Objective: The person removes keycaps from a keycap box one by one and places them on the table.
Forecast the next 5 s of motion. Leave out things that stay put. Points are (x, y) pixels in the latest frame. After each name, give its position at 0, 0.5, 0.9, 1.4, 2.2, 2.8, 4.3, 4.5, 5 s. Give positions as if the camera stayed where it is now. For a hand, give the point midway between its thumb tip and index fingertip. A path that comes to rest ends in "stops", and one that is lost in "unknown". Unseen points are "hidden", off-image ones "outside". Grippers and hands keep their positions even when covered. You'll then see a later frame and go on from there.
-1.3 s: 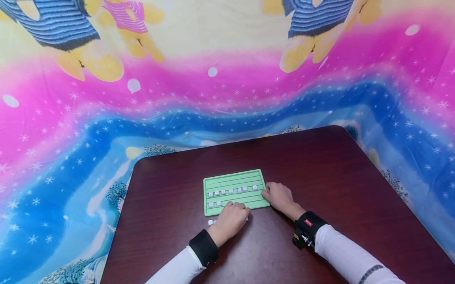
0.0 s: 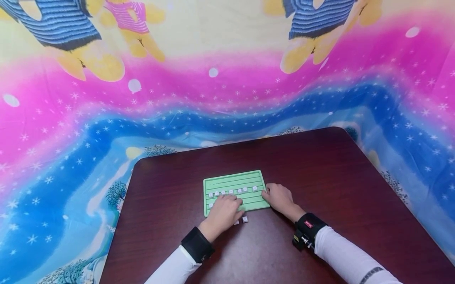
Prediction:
white keycap: (219, 203) (219, 203) (219, 203) (219, 203) (220, 204) (219, 205) (222, 204) (224, 204) (229, 204)
left hand: (244, 209) (238, 208) (231, 206) (223, 205) (222, 206) (222, 205) (224, 204) (227, 204) (232, 204)

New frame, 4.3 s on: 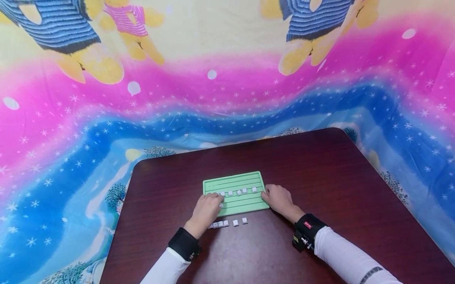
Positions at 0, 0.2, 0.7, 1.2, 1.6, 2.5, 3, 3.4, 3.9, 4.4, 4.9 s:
white keycap: (221, 205) (223, 205) (229, 205) (234, 206) (240, 208) (255, 214) hidden hidden hidden hidden (254, 219)
left hand: (224, 205) (226, 205) (232, 206) (236, 206) (242, 207) (258, 213) (261, 216) (261, 216) (261, 217) (260, 217) (258, 214)

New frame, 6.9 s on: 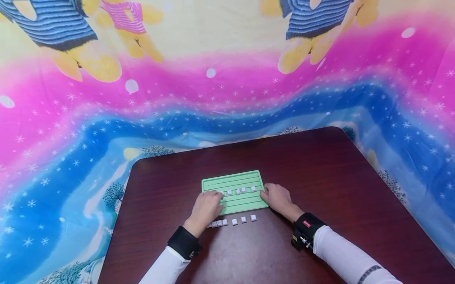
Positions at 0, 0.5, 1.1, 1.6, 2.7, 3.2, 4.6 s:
white keycap: hidden hidden hidden hidden (215, 205) (219, 203) (236, 204)
left hand: (224, 203) (218, 204) (213, 204) (213, 205) (217, 206) (222, 205) (238, 206)

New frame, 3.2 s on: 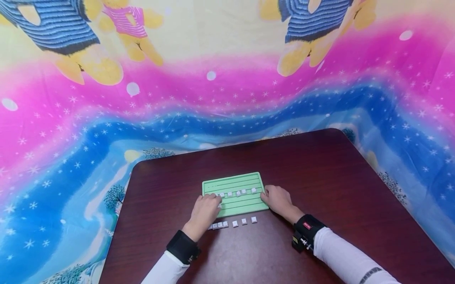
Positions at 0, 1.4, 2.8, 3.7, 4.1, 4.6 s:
white keycap: (220, 205) (236, 206) (258, 215) hidden hidden hidden
left hand: (222, 206) (238, 208) (261, 215) (271, 218) stops

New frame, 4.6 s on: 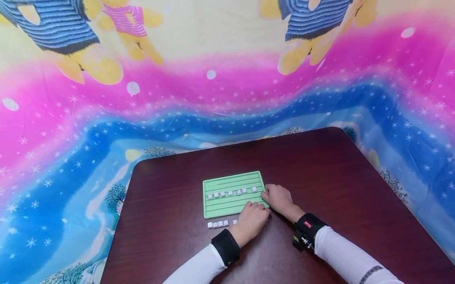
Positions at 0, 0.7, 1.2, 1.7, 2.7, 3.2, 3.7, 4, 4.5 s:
left hand: (269, 217) (271, 215) (269, 207) (264, 202) (259, 191) stops

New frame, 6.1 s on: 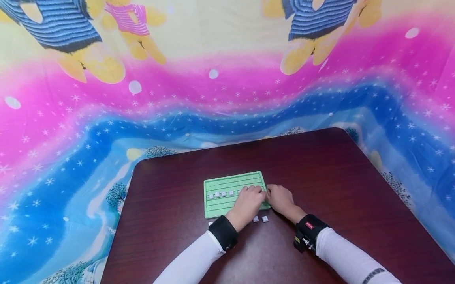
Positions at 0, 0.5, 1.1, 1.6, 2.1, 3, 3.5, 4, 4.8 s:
left hand: (265, 198) (267, 201) (265, 210) (265, 213) (270, 221) (272, 229) (273, 228) (268, 217) (257, 203)

